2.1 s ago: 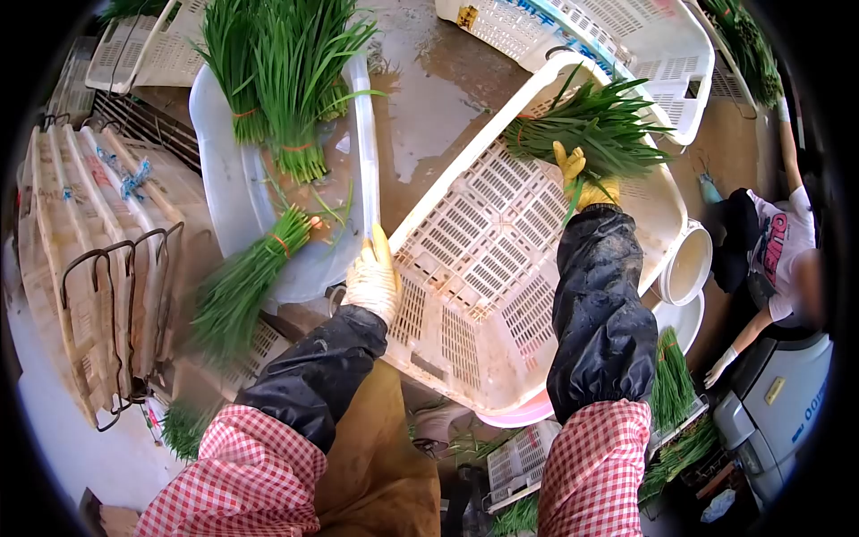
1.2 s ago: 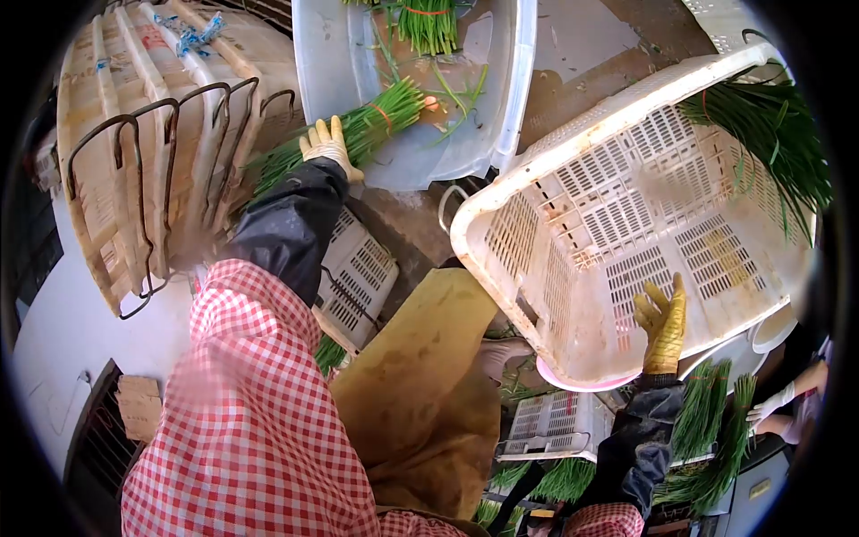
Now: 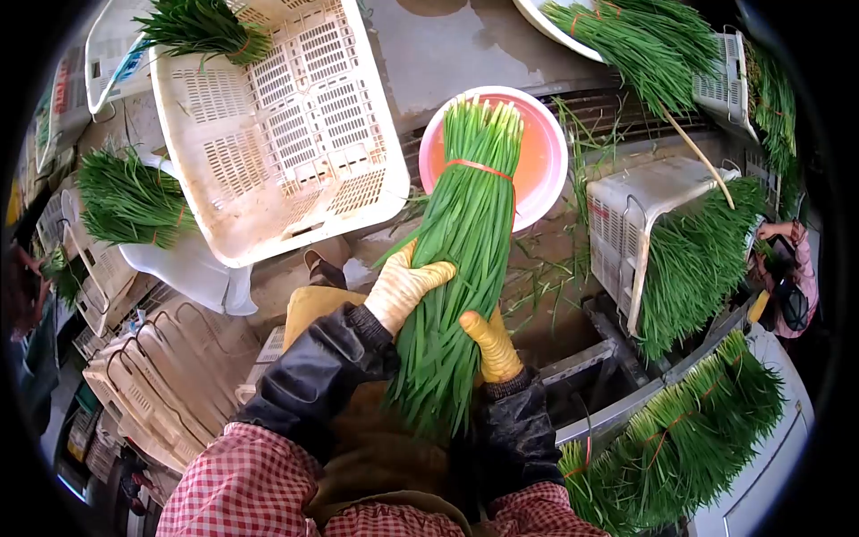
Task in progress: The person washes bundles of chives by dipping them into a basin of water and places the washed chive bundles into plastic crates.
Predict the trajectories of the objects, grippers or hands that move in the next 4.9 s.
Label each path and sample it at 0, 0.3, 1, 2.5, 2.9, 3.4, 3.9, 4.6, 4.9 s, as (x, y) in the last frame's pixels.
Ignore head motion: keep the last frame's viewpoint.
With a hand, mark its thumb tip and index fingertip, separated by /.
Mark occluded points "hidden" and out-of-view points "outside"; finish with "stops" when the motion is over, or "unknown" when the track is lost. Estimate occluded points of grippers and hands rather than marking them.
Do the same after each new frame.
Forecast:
banded chive bundle: (460, 248) (490, 243) (476, 247) (483, 220) (499, 264) (518, 237) (462, 241) (459, 266) (459, 272)
left hand: (454, 269)/(445, 233) (482, 221)/(474, 221) (462, 268)/(457, 260) (473, 209)/(478, 222) (453, 197)/(490, 211) (530, 204)/(507, 192) (469, 210)/(476, 221) (456, 293)/(441, 267) (458, 299)/(444, 272)
right hand: (464, 313)/(469, 265) (486, 236)/(496, 217) (471, 276)/(490, 254) (488, 213)/(484, 204) (519, 326)/(508, 320) (517, 267)/(542, 230) (468, 227)/(466, 220) (498, 210)/(502, 199) (520, 196)/(522, 196)

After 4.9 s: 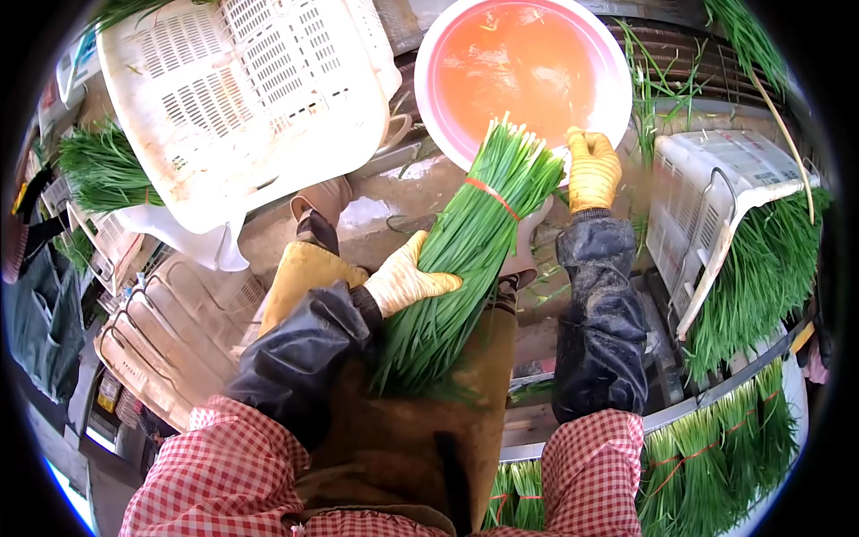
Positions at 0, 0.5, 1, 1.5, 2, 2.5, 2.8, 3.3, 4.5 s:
banded chive bundle: (464, 248) (490, 224) (477, 238) (464, 252) (448, 258) (503, 237) (477, 232) (467, 226) (508, 256)
left hand: (461, 287)/(449, 240) (488, 260)/(469, 217) (458, 287)/(447, 232) (453, 305)/(444, 250) (451, 301)/(433, 257) (479, 358)/(487, 273) (517, 215)/(491, 152) (514, 173)/(510, 168) (526, 195)/(514, 163)
right hand: (570, 138)/(573, 139) (614, 186)/(611, 167) (588, 204)/(594, 195) (563, 202)/(564, 202) (660, 269)/(656, 278) (587, 202)/(547, 172) (577, 198)/(515, 159) (529, 166)/(507, 170) (519, 232)/(541, 182)

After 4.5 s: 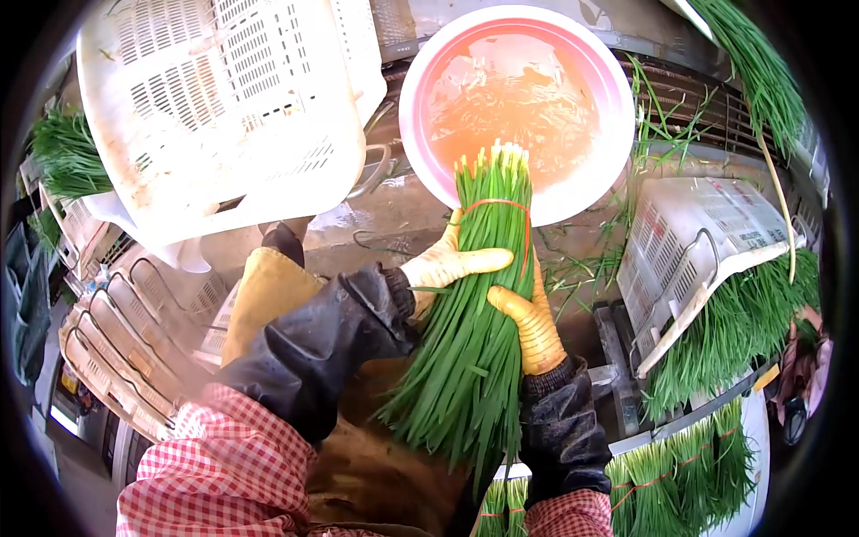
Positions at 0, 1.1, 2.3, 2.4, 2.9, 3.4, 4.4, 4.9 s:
banded chive bundle: (476, 295) (444, 287) hidden hidden hidden hidden hidden hidden
banded chive bundle: (70, 161) (70, 161) (70, 161) (70, 161) (70, 161) (107, 171) (60, 310) (317, 519)
left hand: (507, 256)/(497, 208) (445, 292)/(432, 268) (128, 132)/(112, 136) (124, 135)/(111, 137) (93, 136)/(118, 129) (117, 142)/(99, 172) (95, 345)/(95, 341) (395, 495)/(407, 487)
right hand: (494, 294)/(524, 235) (452, 270)/(454, 248) unknown

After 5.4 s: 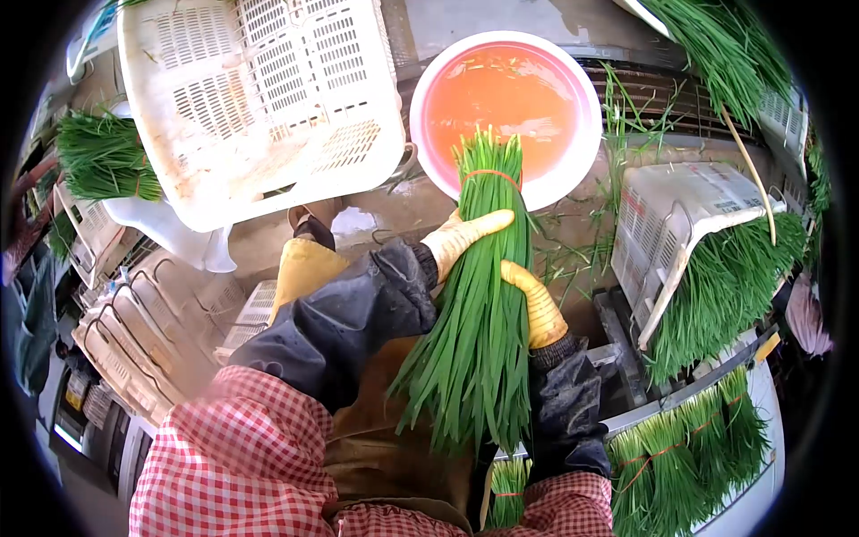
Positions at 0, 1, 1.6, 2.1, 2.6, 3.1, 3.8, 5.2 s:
banded chive bundle: (481, 282) (478, 240) (442, 239) (446, 220) (452, 212) (454, 207) (454, 232) (439, 237)
left hand: (507, 211)/(501, 206) (482, 200)/(486, 208) (448, 245)/(439, 219) (438, 246)/(422, 218) (437, 249)/(416, 201) (440, 260)/(432, 202) (459, 232)/(439, 210) (449, 203)/(430, 162)
right hand: (507, 266)/(489, 259) (481, 216)/(492, 200) (499, 234)/(493, 245) (490, 127)/(494, 133) (472, 145)/(491, 142) (479, 149)/(506, 144) (519, 135)/(513, 143) (449, 246)/(464, 223)

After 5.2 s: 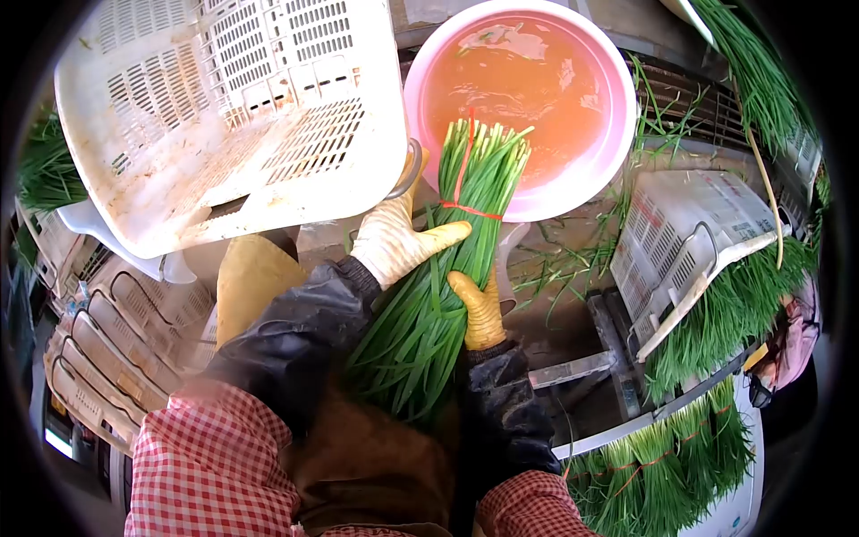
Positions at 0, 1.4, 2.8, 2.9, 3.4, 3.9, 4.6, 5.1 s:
banded chive bundle: (443, 268) (431, 278) (494, 205) (471, 224) (547, 264) (522, 202) (620, 285) hidden
left hand: (457, 222)/(432, 163) (460, 256)/(462, 231) (487, 239)/(444, 203) (471, 258)/(426, 227) (406, 371)/(395, 325) (378, 338)/(372, 312) (264, 341)/(251, 300) (85, 140)/(58, 155)
right hand: (454, 277)/(470, 241) (503, 172)/(499, 161) (503, 221)/(490, 207) (491, 233)/(466, 222) (541, 324)/(562, 254) (533, 228)/(536, 163) (624, 385)/(656, 317) unknown

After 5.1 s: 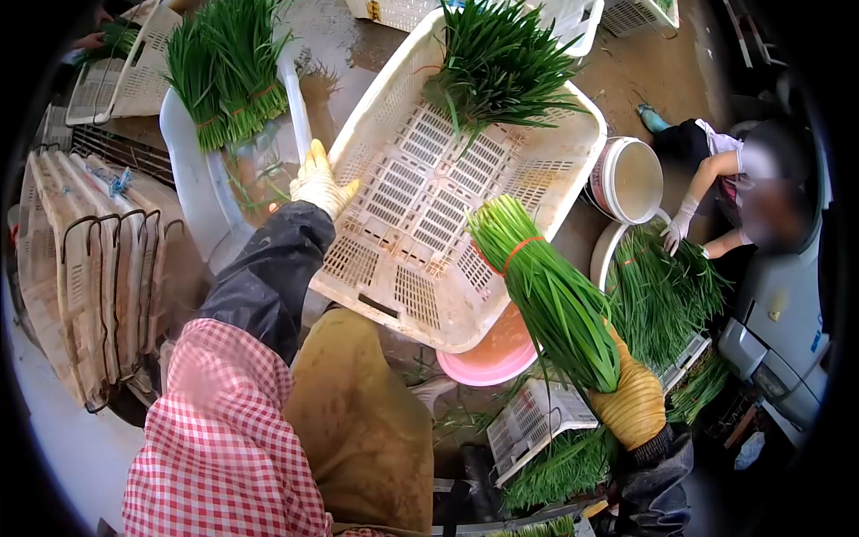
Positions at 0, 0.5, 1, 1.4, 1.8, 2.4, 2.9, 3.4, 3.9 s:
banded chive bundle: (550, 295) (544, 120) stops
banded chive bundle: (255, 67) (255, 67) (255, 67) (255, 67) (255, 67) (257, 77) (201, 67) (483, 198) (543, 440)
left hand: (353, 185)/(314, 141) (345, 165)/(329, 142) (342, 165)/(328, 143) (338, 164)/(327, 142) (286, 102)/(247, 93) (249, 33)/(236, 24) (186, 67)/(182, 65) (445, 429)/(487, 385) (497, 500)/(501, 461)
right hand: (598, 386)/(608, 323) (584, 130)/(557, 107) (636, 170)/(646, 117) (531, 253)/(553, 253) (528, 255)/(553, 257) (534, 260)/(555, 259) (488, 278)/(512, 244) (373, 348)/(458, 234) (557, 467)/(555, 451)

